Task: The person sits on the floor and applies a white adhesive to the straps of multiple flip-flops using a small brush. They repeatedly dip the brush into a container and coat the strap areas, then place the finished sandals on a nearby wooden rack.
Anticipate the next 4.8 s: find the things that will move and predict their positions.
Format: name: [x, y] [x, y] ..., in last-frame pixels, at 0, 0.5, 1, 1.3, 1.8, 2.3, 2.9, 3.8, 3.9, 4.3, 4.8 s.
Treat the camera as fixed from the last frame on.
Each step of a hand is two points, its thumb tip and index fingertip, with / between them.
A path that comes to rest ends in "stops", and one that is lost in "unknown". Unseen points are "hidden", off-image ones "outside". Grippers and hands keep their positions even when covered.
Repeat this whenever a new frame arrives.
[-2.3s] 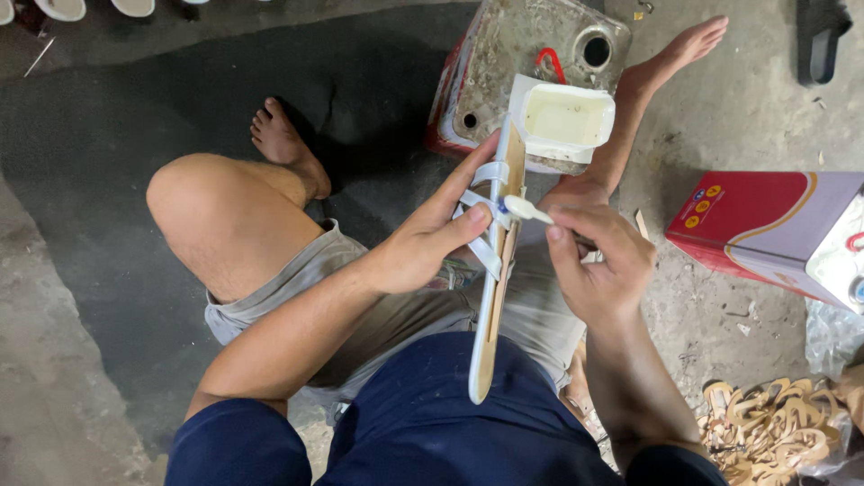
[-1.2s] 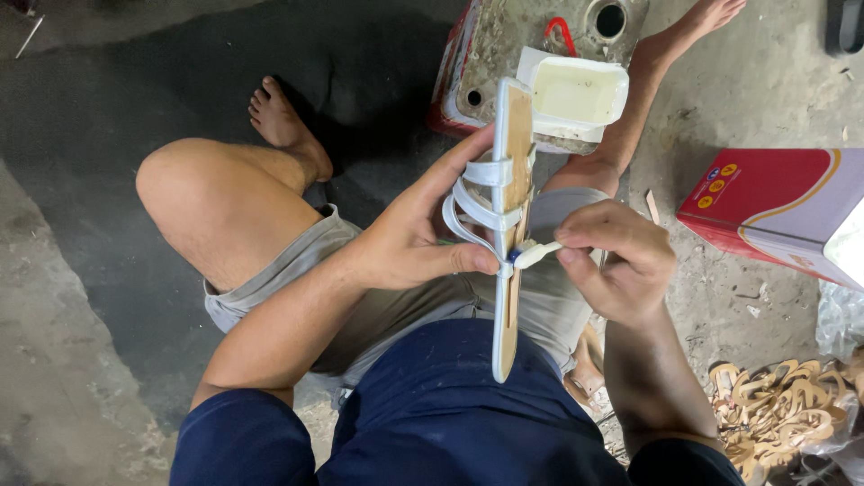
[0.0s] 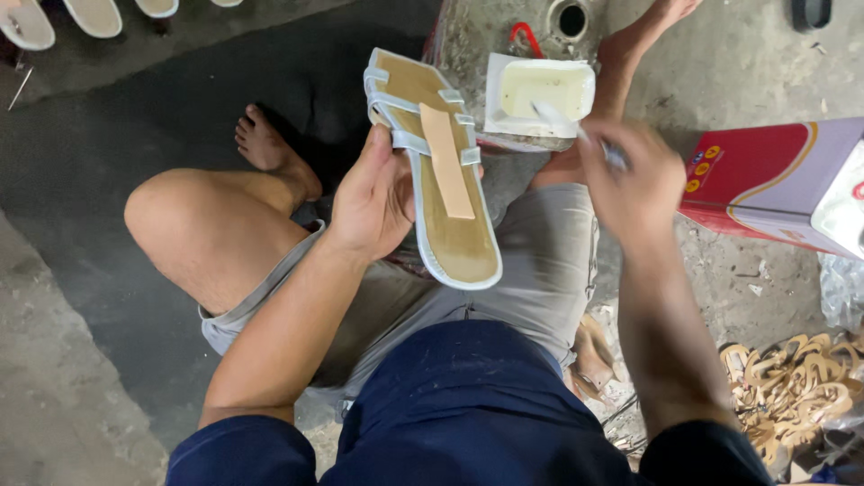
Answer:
pale blue strappy sandal: [437, 169] [456, 190] [481, 217] [473, 205] [479, 215] [468, 192] [457, 178] [482, 118] [440, 107] [437, 139] [467, 181]
white toothbrush with blue bristles: [581, 132] [587, 144] [533, 214] [538, 241] [540, 230] [542, 239] [549, 261] [611, 119] [578, 113] [595, 134] [507, 226]
left hand: [377, 126]/[449, 119] [427, 180]/[419, 98] [470, 230]/[449, 121] [460, 211]/[429, 111] [474, 228]/[448, 115] [472, 219]/[420, 109] [454, 199]/[403, 95] [485, 196]/[438, 99] [473, 182]/[414, 84] [470, 186]/[415, 105] [470, 191]/[443, 191]
right hand: [590, 149]/[593, 139] [601, 153]/[601, 143] [534, 219]/[537, 207] [536, 239]/[539, 228] [546, 232]/[550, 221] [547, 241]/[551, 230] [547, 262]/[552, 254] [610, 137]/[617, 121] [584, 123]/[587, 109] [600, 135]/[600, 127] [516, 234]/[512, 215]

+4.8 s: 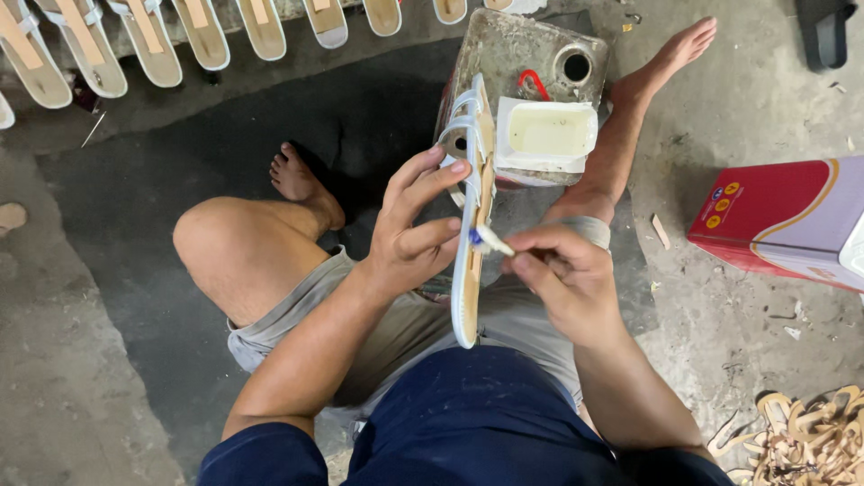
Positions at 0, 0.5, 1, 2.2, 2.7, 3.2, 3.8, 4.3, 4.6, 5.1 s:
pale blue strappy sandal: [473, 209] [463, 192] [460, 187] [510, 245] [499, 246] [505, 248] [503, 249] [496, 232] [462, 193] [481, 172]
white toothbrush with blue bristles: [513, 252] [516, 258] [523, 277] [551, 236] [552, 257] [552, 262] [550, 267] [571, 290] [588, 148] [589, 202]
left hand: [477, 218]/[449, 218] [468, 205]/[451, 195] [463, 208]/[450, 181] [495, 319]/[498, 192] [484, 313]/[485, 176] [485, 308]/[493, 180] [484, 293]/[488, 175] [475, 270]/[486, 169] [436, 173]/[456, 178] [457, 217]/[466, 198]
right hand: [522, 260]/[518, 242] [517, 265]/[516, 250] [519, 282]/[523, 270] [546, 238]/[549, 227] [548, 262]/[553, 253] [549, 267]/[554, 258] [546, 272]/[552, 266] [579, 284]/[580, 274] [595, 155]/[592, 144] [591, 211]/[590, 197]

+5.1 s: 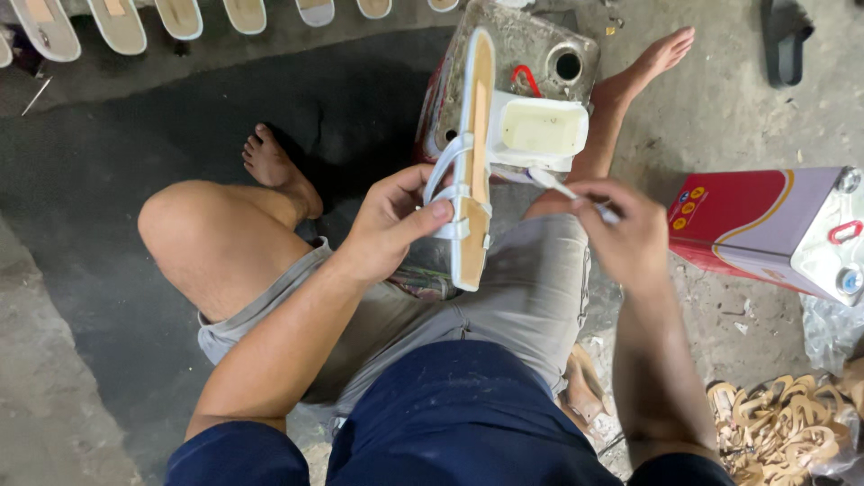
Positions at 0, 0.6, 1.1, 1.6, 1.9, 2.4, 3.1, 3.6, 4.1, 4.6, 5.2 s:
pale blue strappy sandal: [471, 162] [470, 164] [480, 177] [479, 176] [472, 168] [475, 180] [443, 258] hidden hidden hidden hidden
white toothbrush with blue bristles: [574, 196] [518, 238] [530, 225] [529, 246] [517, 256] [514, 260] [492, 309] outside [718, 131] [711, 237] [654, 309]
left hand: [447, 207]/[455, 188] [459, 226]/[467, 194] [465, 234]/[476, 204] [468, 239]/[478, 207] [464, 233]/[473, 200] [455, 223]/[470, 195] [434, 188]/[474, 209] [422, 162]/[461, 164] [443, 133]/[472, 143] [522, 160]/[539, 140] outside
right hand: [575, 205]/[575, 191] [518, 237]/[523, 232] [528, 229]/[534, 219] [529, 246]/[533, 239] [523, 259]/[526, 252] [516, 254]/[518, 247] [487, 284]/[518, 261] [613, 47]/outside unknown

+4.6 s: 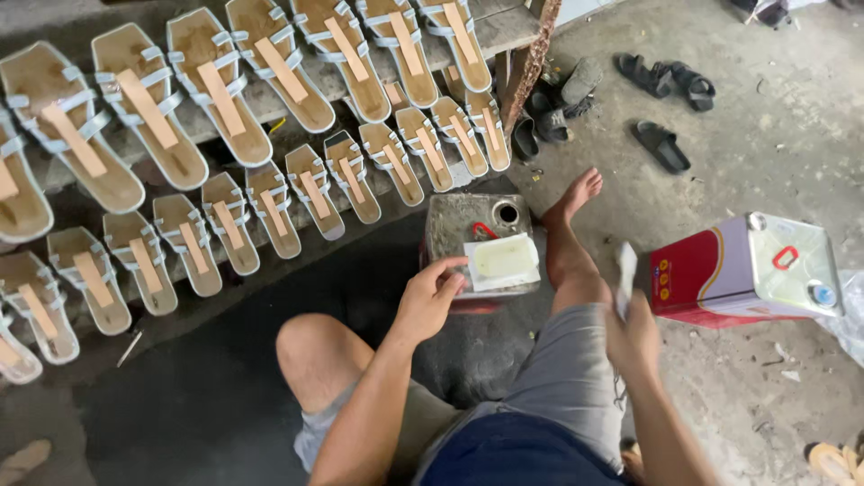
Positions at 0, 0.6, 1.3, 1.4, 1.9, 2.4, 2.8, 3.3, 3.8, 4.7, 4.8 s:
white toothbrush with blue bristles: [625, 286] [632, 362] [639, 323] [612, 285] [554, 308] [492, 333] [482, 279] [496, 290] [464, 338] [458, 342] [461, 345]
pale blue strappy sandal: hidden hidden outside outside [494, 239] [422, 342] [397, 349] [389, 323] [408, 307] [415, 313] [416, 315]
left hand: [456, 280]/[463, 265] [559, 109]/[552, 116] outside [476, 110]/[472, 125] [477, 352]/[496, 367] [393, 317]/[397, 298] [408, 361]/[370, 321] [415, 347]/[362, 309] [432, 350]/[400, 328] [439, 364]/[407, 332] [439, 365]/[407, 329]
right hand: [602, 305]/[617, 297] [610, 365]/[611, 364] [584, 301]/[595, 304] [569, 290]/[580, 293] [497, 338]/[474, 286] [480, 370]/[484, 353] [492, 285]/[488, 278] [508, 294]/[508, 289] [475, 344]/[468, 331] [463, 347]/[462, 334] [464, 350]/[463, 337]

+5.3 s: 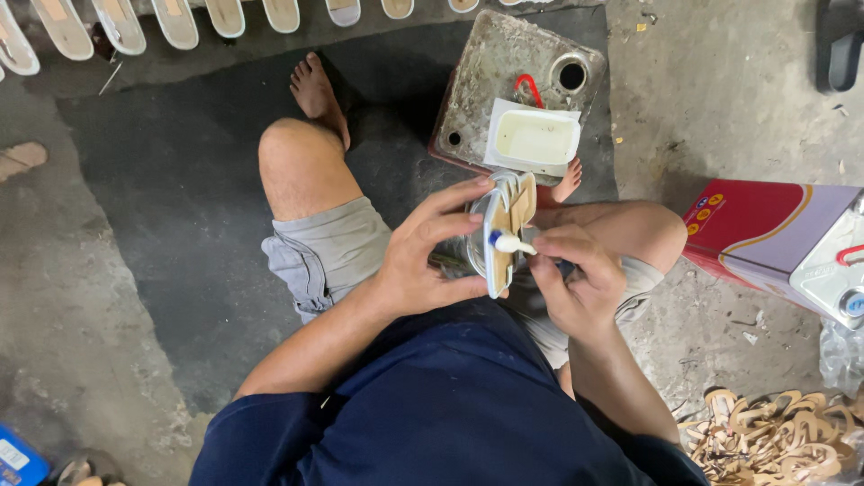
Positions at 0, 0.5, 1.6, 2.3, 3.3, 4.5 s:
white toothbrush with blue bristles: [537, 251] [538, 261] [631, 238] [585, 186] [535, 222] [537, 245]
pale blue strappy sandal: [504, 232] [499, 234] [504, 267] [456, 246] [485, 276] [486, 271]
left hand: [496, 288]/[481, 219] [493, 301]/[479, 199] [469, 236]/[491, 180] [419, 187]/[454, 179] [469, 222]/[479, 176] [468, 238]/[479, 177]
right hand: [536, 254]/[542, 245] [538, 262]/[545, 255] [608, 232]/[603, 211] [583, 186]/[581, 175] [533, 226]/[536, 215] [535, 248]/[534, 239]

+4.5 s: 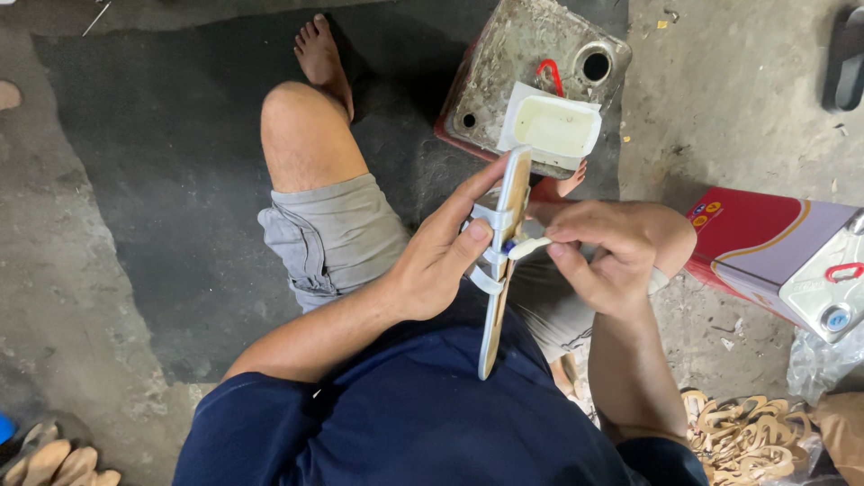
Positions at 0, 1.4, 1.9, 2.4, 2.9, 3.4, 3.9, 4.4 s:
white toothbrush with blue bristles: [553, 239] [583, 205] [544, 229] [551, 241] [553, 255] [552, 273] [561, 268] [542, 245]
pale blue strappy sandal: [501, 263] [488, 238] [505, 262] [503, 262] [511, 282] [514, 263] [515, 240] [477, 211]
left hand: [486, 228]/[499, 163] [461, 195]/[464, 153] [486, 221]/[490, 165] [485, 224]/[484, 166] [497, 286]/[506, 185] [501, 297]/[502, 176] [497, 299]/[489, 190] [457, 236]/[430, 131]
right hand: [550, 242]/[551, 233] [580, 205]/[580, 192] [543, 230]/[546, 219] [556, 244]/[557, 233] [549, 257]/[556, 247] [551, 270]/[559, 262] [560, 269]/[565, 260] [546, 245]/[548, 235]

